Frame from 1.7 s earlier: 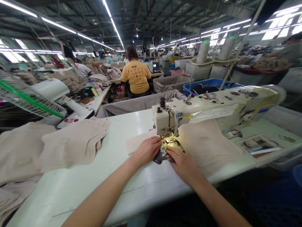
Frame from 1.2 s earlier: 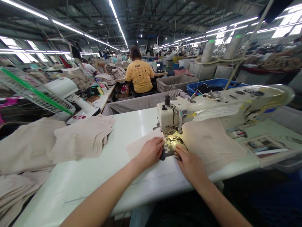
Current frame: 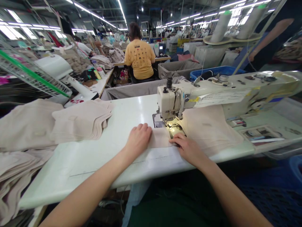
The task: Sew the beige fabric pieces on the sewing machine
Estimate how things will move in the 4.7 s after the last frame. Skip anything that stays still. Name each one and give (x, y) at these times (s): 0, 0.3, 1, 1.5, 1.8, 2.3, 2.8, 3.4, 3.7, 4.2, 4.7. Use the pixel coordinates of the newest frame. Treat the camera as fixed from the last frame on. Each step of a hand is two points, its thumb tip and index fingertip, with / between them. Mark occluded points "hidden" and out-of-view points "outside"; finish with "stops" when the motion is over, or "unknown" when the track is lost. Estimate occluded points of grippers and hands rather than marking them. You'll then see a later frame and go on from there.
beige fabric piece: (156, 137) (144, 137) (144, 134) (145, 134) (145, 133) (145, 128) (143, 120) (144, 119) (144, 120) (167, 154) (166, 149)
small dark thread snips: (175, 144) (173, 148) (171, 142) (171, 142) (171, 141) (171, 141) (170, 137) (170, 139) (170, 139) (173, 143) (172, 144)
left hand: (147, 134)/(150, 133) (163, 141)/(168, 135) (166, 137)/(168, 130) (165, 138)/(167, 130) (165, 137)/(167, 129) (165, 140)/(167, 139) (164, 129)/(165, 129) (163, 129)/(166, 129) (162, 129)/(166, 127) (167, 144)/(169, 142) (165, 141)/(168, 139)
right hand: (180, 146)/(169, 142) (177, 148)/(168, 144) (172, 142)/(167, 140) (173, 143)/(167, 138) (172, 141)/(166, 137) (172, 141)/(166, 136) (170, 136)/(165, 132) (171, 138)/(165, 132) (171, 138)/(165, 132) (174, 143)/(167, 137) (175, 144)/(167, 139)

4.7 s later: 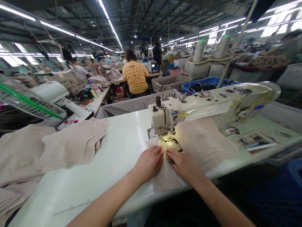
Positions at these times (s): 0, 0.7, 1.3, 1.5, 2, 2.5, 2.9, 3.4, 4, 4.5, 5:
beige fabric piece: (164, 167) (161, 153) (162, 152) (161, 151) (161, 150) (160, 150) (146, 156) hidden hidden hidden hidden
beige fabric piece: (204, 140) (204, 140) (204, 140) (204, 140) (204, 140) (204, 140) (204, 140) (203, 138) (190, 153) (158, 160) (155, 158)
small dark thread snips: (170, 161) (173, 159) (173, 158) (173, 159) (174, 158) (174, 158) (174, 159) (197, 153) (183, 188) (187, 168) (180, 158)
left hand: (162, 158)/(165, 156) (160, 152)/(163, 147) (160, 151)/(164, 147) (160, 149)/(164, 147) (159, 149)/(163, 145) (159, 150)/(162, 144) (151, 182)/(155, 168) (146, 145)/(152, 138) (174, 174)/(185, 165) (143, 170)/(148, 170) (138, 160)/(137, 167)
right hand: (173, 161)/(165, 156) (175, 160)/(170, 157) (176, 160)/(170, 155) (175, 161)/(170, 155) (176, 160)/(171, 155) (175, 159)/(171, 156) (175, 159)/(171, 155) (196, 153)/(190, 146) (186, 182)/(178, 180) (177, 178)/(174, 173) (172, 159)/(173, 158)

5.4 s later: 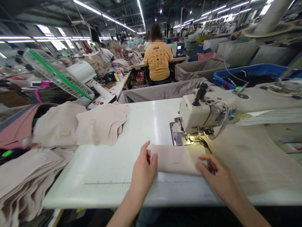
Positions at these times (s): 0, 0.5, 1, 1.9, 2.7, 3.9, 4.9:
beige fabric piece: (177, 160) (179, 160) (179, 160) (178, 157) (177, 156) (177, 157) (180, 140)
small dark thread snips: (211, 168) (213, 170) (213, 170) (212, 165) (212, 164) (207, 164) (193, 164)
left hand: (154, 154)/(149, 143) (155, 154)/(159, 155) (154, 154)/(159, 154) (157, 151)/(159, 154) (158, 150)/(158, 153) (157, 151)/(157, 151) (180, 130)/(181, 125)
right hand: (199, 163)/(200, 161) (199, 164)/(200, 162) (200, 164)/(201, 162) (201, 160)/(198, 157) (202, 159)/(198, 161) (201, 160)/(198, 159) (191, 161)/(189, 158)

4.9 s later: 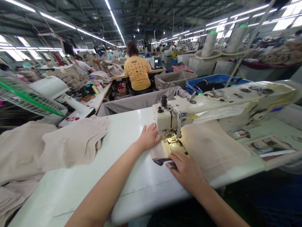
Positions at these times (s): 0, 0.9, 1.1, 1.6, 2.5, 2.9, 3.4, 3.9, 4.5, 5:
beige fabric piece: (159, 145) (162, 144) (157, 140) (154, 130) (144, 158) (144, 157) (142, 142) (141, 141) (141, 145) (143, 169)
small dark thread snips: (172, 165) (172, 164) (173, 166) (170, 156) (176, 167) (175, 167) (170, 153) (171, 158) (176, 155) (184, 155)
left hand: (160, 136)/(161, 132) (160, 139)/(161, 139) (167, 161)/(170, 160) (163, 149)/(167, 148) (168, 170)/(171, 162) (169, 168)/(171, 160) (164, 148)/(166, 146) (163, 148)/(166, 143) (163, 154)/(165, 146) (147, 150)/(148, 149)
right hand: (170, 163)/(169, 161) (171, 162)/(168, 160) (173, 165)/(168, 156) (169, 155)/(164, 149) (175, 165)/(168, 158) (176, 166)/(169, 159) (169, 153)/(167, 149) (170, 158)/(167, 152) (178, 156)/(174, 154) (183, 156)/(177, 148)

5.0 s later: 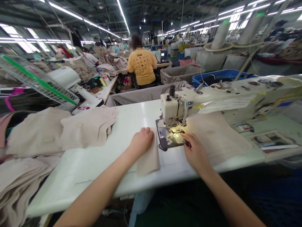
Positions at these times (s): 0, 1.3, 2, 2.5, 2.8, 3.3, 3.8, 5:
beige fabric piece: (148, 153) (149, 148) (149, 141) (149, 140) (150, 140) (148, 129) (148, 127) (170, 160)
small dark thread snips: (187, 143) (180, 161) (176, 147) (176, 146) (178, 152) (174, 141) (175, 145) (177, 147)
left hand: (152, 137)/(153, 137) (170, 153)/(173, 145) (170, 141)/(170, 138) (171, 141)/(172, 135) (171, 153)/(174, 147) (169, 138)/(169, 139) (167, 137)/(170, 133) (170, 148)/(171, 147)
right hand: (186, 144)/(180, 136) (188, 163)/(174, 157) (182, 148)/(170, 142) (181, 146)/(170, 142) (183, 151)/(172, 145) (177, 139)/(170, 138) (179, 144)/(171, 139) (180, 149)/(172, 143)

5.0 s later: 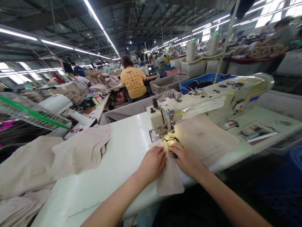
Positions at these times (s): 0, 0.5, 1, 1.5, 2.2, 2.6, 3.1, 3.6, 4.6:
beige fabric piece: (168, 169) (169, 165) (165, 152) (164, 147) (151, 154) (143, 125) hidden hidden hidden
beige fabric piece: (204, 137) (204, 137) (204, 137) (204, 137) (204, 137) (204, 137) (202, 135) (187, 150) (158, 158)
small dark thread snips: (173, 154) (176, 164) (172, 152) (176, 153) (178, 154) (201, 147) (201, 157) (190, 188) (184, 157)
left hand: (165, 157)/(167, 155) (166, 162)/(168, 155) (161, 149)/(163, 145) (167, 160)/(168, 151) (161, 182)/(161, 166) (147, 142)/(147, 133) (152, 146)/(158, 138) (178, 170)/(188, 167) (143, 164)/(144, 170)
right hand: (176, 156)/(168, 152) (179, 164)/(170, 160) (176, 152)/(168, 149) (179, 154)/(175, 152) (180, 155)/(175, 150) (196, 146)/(192, 143) (203, 156)/(197, 156) (185, 180)/(180, 180) (175, 158)/(179, 159)

